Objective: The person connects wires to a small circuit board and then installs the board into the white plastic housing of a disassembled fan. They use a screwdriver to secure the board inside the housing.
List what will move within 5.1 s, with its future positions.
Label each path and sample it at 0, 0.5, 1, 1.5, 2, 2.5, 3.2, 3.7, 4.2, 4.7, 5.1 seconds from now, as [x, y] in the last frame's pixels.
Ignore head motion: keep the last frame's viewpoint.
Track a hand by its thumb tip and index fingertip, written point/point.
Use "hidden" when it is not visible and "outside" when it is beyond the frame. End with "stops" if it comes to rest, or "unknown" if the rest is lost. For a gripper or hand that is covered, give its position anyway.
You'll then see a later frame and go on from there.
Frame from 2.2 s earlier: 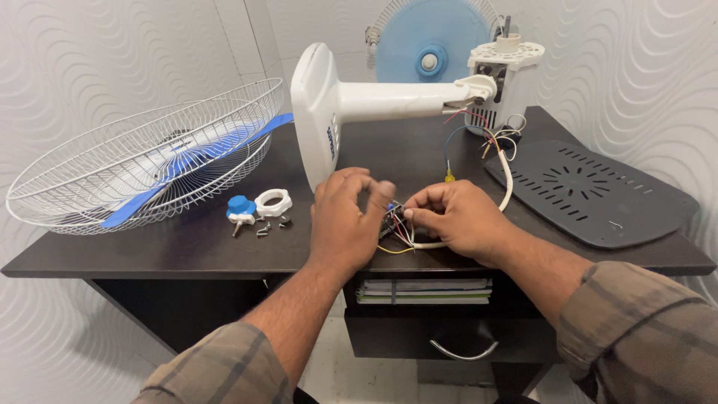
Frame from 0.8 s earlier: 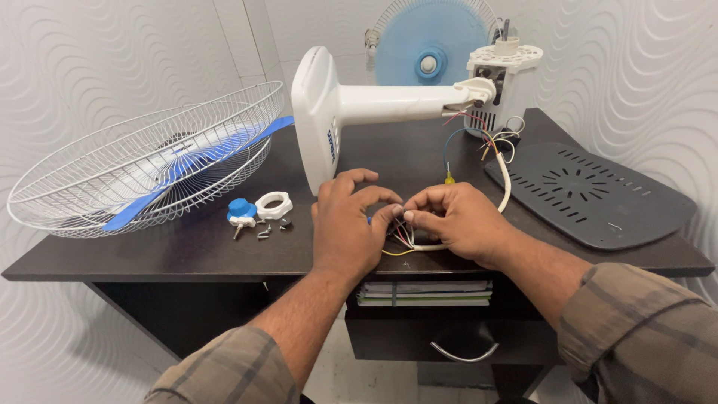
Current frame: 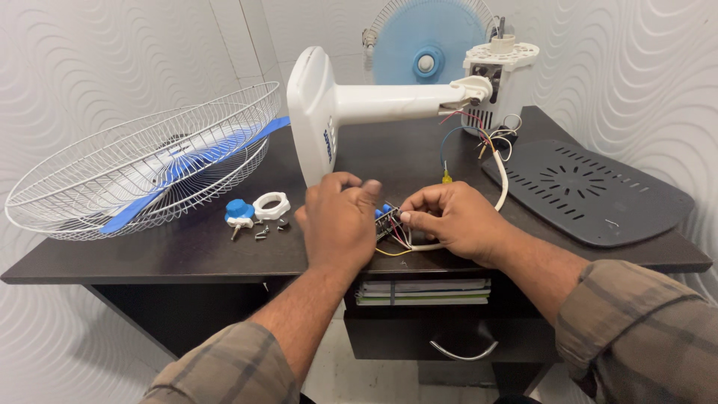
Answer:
left hand: [375, 185]/[370, 212] [387, 202]/[381, 206] [391, 223]/[368, 192] [391, 220]/[366, 188] [392, 217]/[369, 187] [393, 219]/[373, 190] [382, 206]/[386, 207] [397, 199]/[396, 213] [396, 219]/[397, 203] stops
right hand: [403, 218]/[398, 220] [402, 218]/[398, 220] [407, 211]/[405, 206] [412, 206]/[414, 214] [412, 207]/[414, 217] [412, 208]/[414, 218] [406, 214]/[408, 215] [404, 217]/[403, 210] [406, 219]/[405, 201] [407, 219]/[400, 203] [408, 218]/[401, 206]

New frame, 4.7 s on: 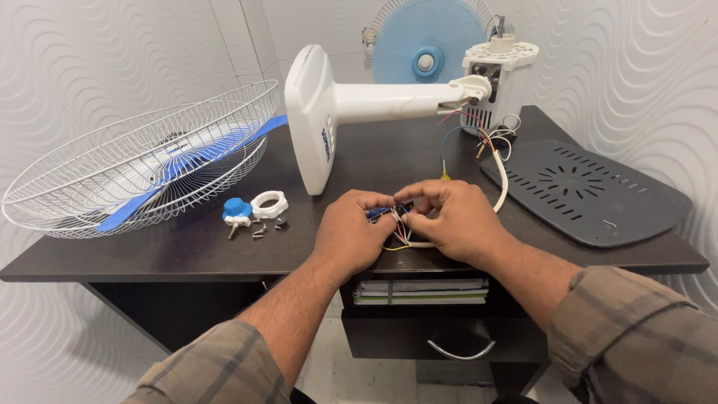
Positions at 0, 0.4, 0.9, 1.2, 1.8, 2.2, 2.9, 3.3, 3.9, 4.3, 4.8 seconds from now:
blue-button switch board with white cable: [387, 213] [384, 214] [384, 216] [387, 213] [384, 215] [391, 224] [429, 160] [451, 148] [442, 104] [405, 170] [417, 188]
white fan housing with base and motor: [342, 107] [342, 107] [342, 107] [342, 107] [342, 107] [343, 108] [358, 130] [361, 136] [350, 152] [342, 139] [342, 139]
left hand: [393, 218]/[392, 207] [393, 219]/[395, 208] [397, 217]/[391, 211] [399, 220]/[382, 199] [318, 189]/[296, 172] [327, 178]/[310, 160] [374, 203]/[359, 204] [381, 227]/[364, 197] [371, 207]/[342, 173] [400, 204]/[357, 159] [427, 214]/[403, 164]
right hand: [407, 219]/[400, 202] [408, 217]/[400, 205] [404, 202]/[396, 196] [405, 206]/[406, 209] [427, 204]/[426, 176] [420, 227]/[420, 209] [449, 180]/[454, 172] [464, 173]/[468, 171] [475, 118]/[484, 99] [442, 179]/[449, 163] [455, 189]/[458, 181]

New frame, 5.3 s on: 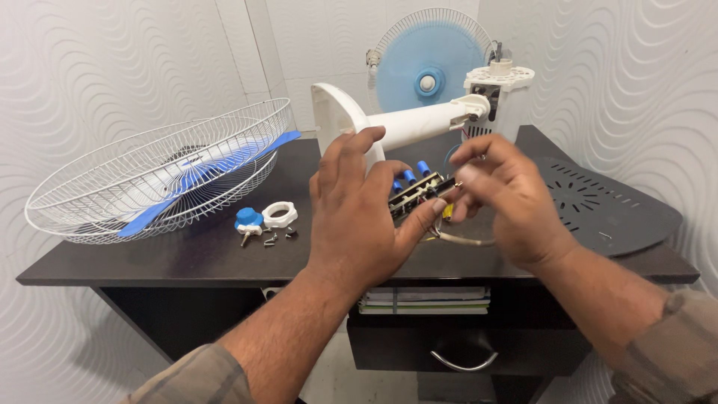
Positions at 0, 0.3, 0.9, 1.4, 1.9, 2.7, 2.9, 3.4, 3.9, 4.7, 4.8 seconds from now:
blue-button switch board with white cable: [415, 195] [400, 200] [395, 232] [450, 234] [449, 216] [328, 207] [332, 227] [347, 228] [349, 231] [340, 242] [340, 243]
white fan housing with base and motor: [358, 126] [358, 126] [358, 126] [395, 156] [396, 146] [403, 139] stops
left hand: [438, 207]/[401, 173] [425, 211]/[385, 174] [418, 242]/[384, 213] [465, 242]/[441, 213] [463, 219]/[444, 203] [345, 211]/[314, 200] [349, 235]/[326, 225] [350, 173]/[341, 198] [391, 155]/[394, 160] [334, 139]/[329, 134] [310, 131]/[327, 137]
right hand: [469, 176]/[459, 167] [477, 184]/[517, 171] [521, 111]/[511, 112] [552, 94]/[539, 95] [574, 66]/[565, 66] [430, 63]/[428, 71] [383, 109]/[378, 123] [385, 134]/[387, 167] [375, 218]/[396, 224] [389, 192]/[383, 216] [394, 190]/[390, 210]

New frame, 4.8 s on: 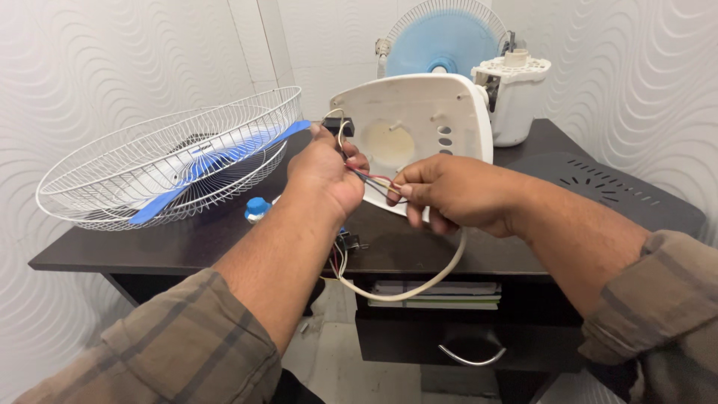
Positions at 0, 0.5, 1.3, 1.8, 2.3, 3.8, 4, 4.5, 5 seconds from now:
blue-button switch board with white cable: [346, 241] [339, 244] [286, 236] [330, 254] [323, 260] [321, 350] [348, 339] [355, 332] [343, 349]
left hand: [316, 126]/[334, 132] [311, 114]/[339, 132] [357, 158]/[386, 185] [384, 153]/[396, 165] [360, 138]/[376, 149] [373, 167]/[378, 178] [373, 151]/[382, 165] [371, 150]/[365, 162] [382, 150]/[388, 165]
right hand: [402, 188]/[397, 209] [385, 179]/[399, 206] [404, 150]/[402, 178] [375, 184]/[373, 201] [402, 143]/[386, 168] [385, 164]/[373, 175] [378, 191]/[373, 159] [374, 180]/[380, 152] [381, 191]/[385, 157]

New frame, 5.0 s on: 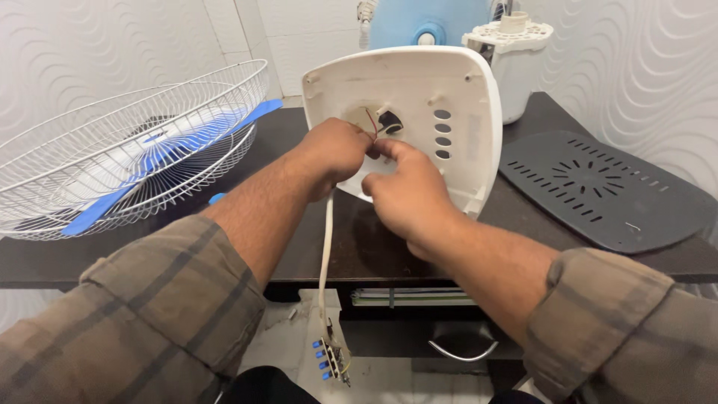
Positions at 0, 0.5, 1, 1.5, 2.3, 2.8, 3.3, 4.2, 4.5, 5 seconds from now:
blue-button switch board with white cable: [331, 358] [339, 353] [357, 334] [353, 323] [359, 326] [328, 315] [357, 285] [359, 265] [349, 240] [365, 251]
white fan housing with base and motor: [405, 123] [405, 123] [405, 123] [405, 123] [395, 122] [397, 119] [437, 129] [446, 124] stops
left hand: [370, 138]/[377, 154] [380, 123]/[390, 139] [362, 124]/[370, 141] [357, 171]/[364, 177] [364, 135]/[366, 146] [319, 102]/[326, 70] [350, 95]/[359, 84] [377, 173]/[374, 195] [365, 156]/[369, 172] [384, 156]/[358, 171]
right hand: [369, 185]/[373, 146] [345, 178]/[344, 198] [370, 133]/[357, 143] [383, 123]/[374, 132] [342, 181]/[341, 189] [360, 156]/[351, 173] [387, 140]/[377, 151] [401, 127]/[390, 135] [393, 124]/[379, 142] [388, 139]/[380, 146]

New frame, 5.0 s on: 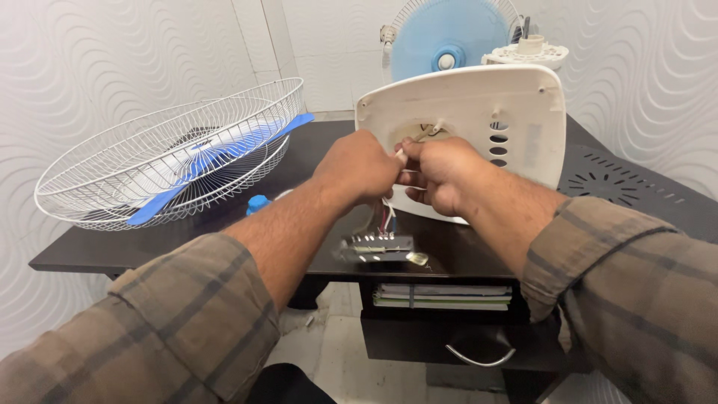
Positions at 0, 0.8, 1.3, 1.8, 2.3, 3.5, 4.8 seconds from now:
blue-button switch board with white cable: [379, 248] [408, 231] [405, 227] [392, 222] [383, 221] [369, 231] [360, 231]
white fan housing with base and motor: [461, 130] [479, 135] [467, 135] [467, 135] [467, 135] [453, 139] [448, 131]
left hand: [401, 158]/[376, 172] [372, 113]/[386, 80] [410, 160]/[395, 175] [385, 162]/[382, 143] [406, 151]/[410, 146] [409, 131]/[405, 133] [412, 119]/[397, 123]
right hand: [404, 143]/[397, 149] [419, 134]/[412, 132] [422, 130]/[409, 130] [415, 183]/[413, 170] [422, 190]/[424, 179] [403, 164]/[400, 160] [403, 155]/[401, 158]

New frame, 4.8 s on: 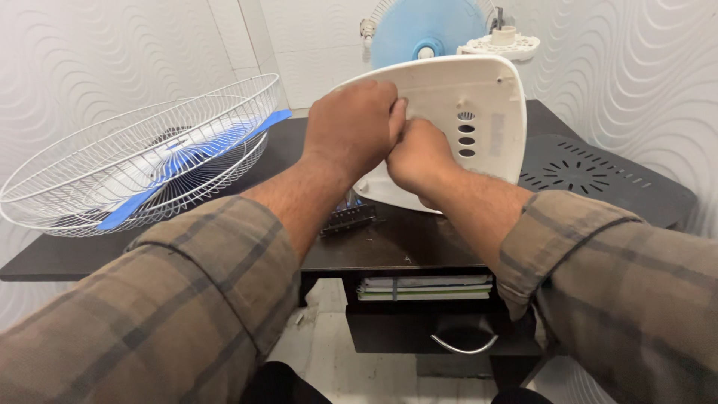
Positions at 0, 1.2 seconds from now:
blue-button switch board with white cable: [349, 219] [380, 192]
left hand: [397, 106]/[383, 111] [357, 136]/[363, 148]
right hand: [389, 142]/[387, 146] [348, 211]/[397, 159]

